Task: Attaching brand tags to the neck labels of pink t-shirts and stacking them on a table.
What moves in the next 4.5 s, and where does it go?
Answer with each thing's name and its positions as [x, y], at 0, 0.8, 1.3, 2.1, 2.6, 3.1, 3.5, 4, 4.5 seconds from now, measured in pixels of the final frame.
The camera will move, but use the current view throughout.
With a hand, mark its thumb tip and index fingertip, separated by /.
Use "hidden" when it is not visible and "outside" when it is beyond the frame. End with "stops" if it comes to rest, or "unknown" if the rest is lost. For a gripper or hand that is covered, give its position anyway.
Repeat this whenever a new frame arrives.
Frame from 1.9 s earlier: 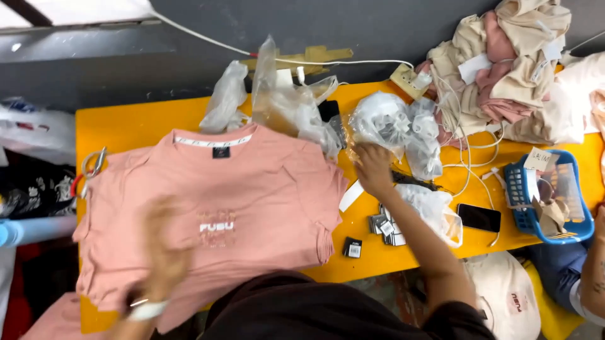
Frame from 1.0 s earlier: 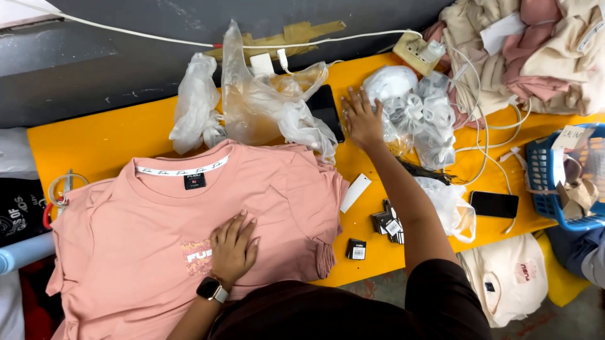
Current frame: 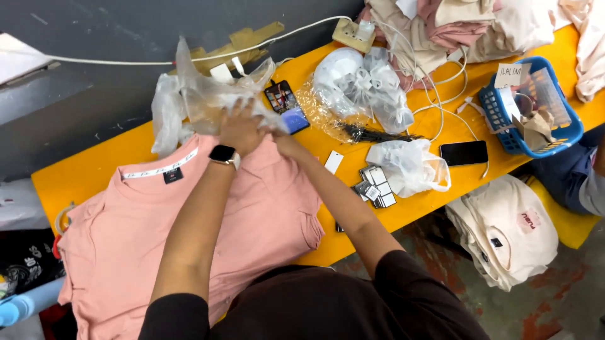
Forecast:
black and white hang tags: hidden hidden hidden hidden hidden hidden [377, 191] [385, 197] [332, 211]
translucent plastic bag: [222, 94] [210, 132] stops
left hand: [270, 126]/[264, 117] [275, 231]/[274, 212] [273, 228]/[272, 214] [330, 247]/[321, 235] [318, 244]/[317, 237] [342, 234]/[336, 229] [340, 221]/[339, 216] [340, 221]/[339, 212] [329, 202]/[327, 200]
right hand: [267, 137]/[269, 123] [369, 173]/[370, 168] [366, 197]/[375, 193] [348, 225]/[347, 220] [349, 218]/[359, 218] [350, 225]/[355, 229] [383, 198]/[391, 194] [391, 203]/[394, 198] [357, 205]/[359, 190]

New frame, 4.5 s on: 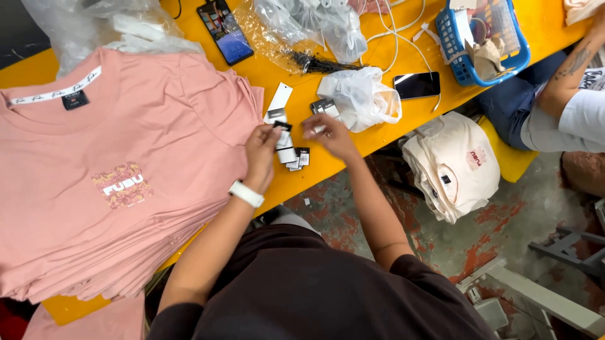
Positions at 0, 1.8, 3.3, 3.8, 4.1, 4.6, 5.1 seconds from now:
black and white hang tags: [283, 140] hidden hidden hidden hidden [376, 150] [274, 273]
right hand: [309, 132]/[311, 116] [441, 48]/[433, 47] [575, 9]/[574, 4] [550, 33]/[537, 30] [533, 40]/[525, 36] [411, 130]/[409, 114] [284, 254]/[283, 236]

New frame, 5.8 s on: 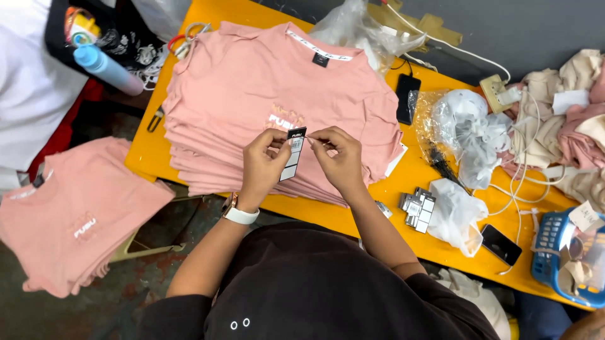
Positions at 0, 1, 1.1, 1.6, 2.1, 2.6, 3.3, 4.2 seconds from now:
pink FUBU t-shirt: [284, 109] [284, 109] [284, 109] [284, 109] [286, 119] [283, 115] [276, 96] [279, 104]
black and white hang tags: [293, 153] [312, 116] [306, 119] [298, 95] [306, 102] [306, 102] [324, 100] [299, 91]
black string fastener: [308, 138] [318, 115] [309, 120] [336, 68] [328, 60] [325, 59] [323, 69] [311, 46]
left hand: [288, 143]/[289, 138] [300, 113]/[304, 114] [295, 111]/[298, 113] [297, 82]/[300, 76] [313, 57]/[313, 56] [314, 58]/[314, 56] [316, 108]/[318, 109] [305, 54]/[306, 53]
right hand: [310, 141]/[310, 135] [319, 118]/[321, 109] [314, 118]/[312, 111] [342, 64]/[343, 64] [330, 63]/[331, 52] [328, 63]/[323, 51] [314, 65]/[321, 44] [313, 46]/[311, 33]

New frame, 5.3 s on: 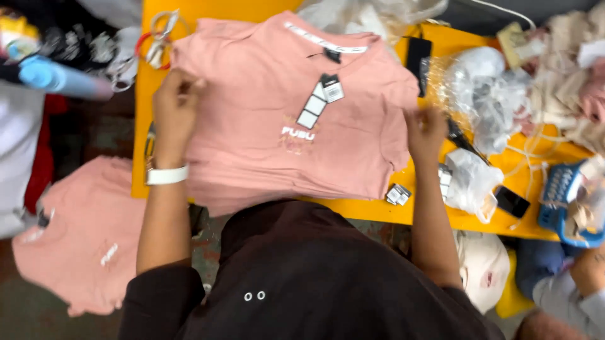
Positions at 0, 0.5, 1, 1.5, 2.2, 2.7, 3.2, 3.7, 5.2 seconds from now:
pink FUBU t-shirt: [298, 118] [294, 123] [108, 299] outside [99, 220] stops
black and white hang tags: hidden hidden hidden hidden hidden [443, 198] [443, 198] [447, 199] [402, 149]
left hand: [209, 89]/[206, 91] [129, 173]/[127, 177] outside outside [212, 266]/[206, 263] [339, 203]/[345, 197] [388, 221]/[389, 217] [406, 208]/[403, 202] [415, 133]/[413, 133]
right hand: [400, 120]/[405, 123] [462, 166]/[454, 164] [161, 196]/[168, 193] [55, 199]/[53, 204] [292, 257]/[292, 248] [427, 205]/[430, 207] [401, 207]/[403, 209] [439, 210]/[439, 207] [450, 177]/[454, 174]

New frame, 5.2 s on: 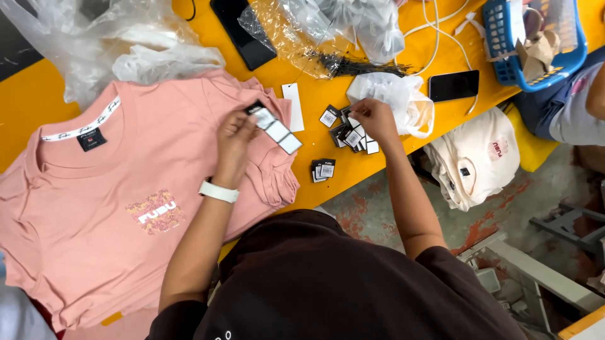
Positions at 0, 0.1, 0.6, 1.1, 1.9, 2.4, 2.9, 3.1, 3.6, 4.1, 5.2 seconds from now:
black and white hang tags: [274, 127] [263, 129] [267, 137] [268, 137] [267, 136] [258, 139] [208, 205] [179, 244] [104, 285] [83, 234] [107, 209]
black string fastener: hidden hidden hidden hidden [360, 47] outside [202, 214] [167, 252] [93, 292] [139, 209] [101, 156]
left hand: [257, 116]/[254, 119] [246, 116]/[244, 117] [250, 123]/[249, 121] [251, 125]/[250, 122] [251, 124]/[247, 124] [244, 130]/[232, 118] [194, 204]/[180, 196] [162, 245]/[146, 240] [104, 286]/[85, 288] [109, 244]/[117, 243] [73, 154]/[69, 157]
right hand: [349, 115]/[350, 109] [338, 117]/[341, 108] [347, 132]/[346, 125] [336, 149]/[353, 136] [352, 42]/[361, 39] outside [209, 215]/[212, 217] [176, 250]/[167, 256] [101, 290]/[94, 297] [132, 208]/[127, 202] [97, 142]/[69, 140]

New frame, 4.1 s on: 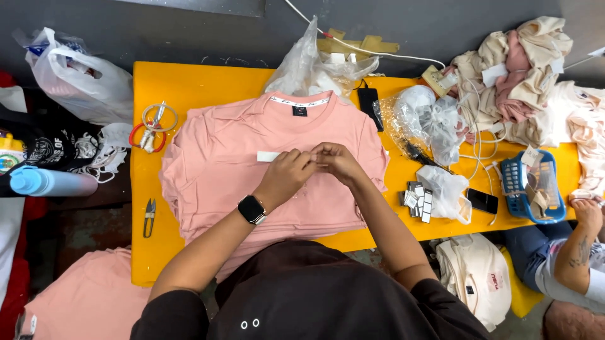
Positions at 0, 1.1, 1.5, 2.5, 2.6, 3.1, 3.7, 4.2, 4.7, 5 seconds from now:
pink FUBU t-shirt: [274, 161] [284, 172] [285, 174] [287, 168] [286, 171] [270, 161] [281, 171] [279, 166] stops
black and white hang tags: [274, 156] [302, 147] [302, 147] [302, 147] [302, 147] [307, 138] [289, 147] [286, 140] stops
black string fastener: [315, 159] [314, 118] [313, 120] [310, 110] hidden hidden hidden [284, 103] [287, 106] [288, 111]
left hand: [308, 163]/[312, 165] [299, 109]/[298, 109] [299, 110]/[298, 109] [300, 109]/[299, 108] [300, 111]/[299, 111] [322, 151]/[323, 153] [299, 127]/[299, 123] [280, 113]/[284, 114] [285, 109]/[290, 110] [287, 112]/[291, 115]
right hand: [313, 155]/[309, 151] [315, 110]/[309, 100] [312, 111]/[307, 103] [314, 113]/[310, 93] [313, 112]/[310, 95] [297, 112]/[296, 100] [283, 106]/[283, 101] [289, 101]/[282, 96] [290, 103]/[286, 96] [290, 105]/[287, 103]

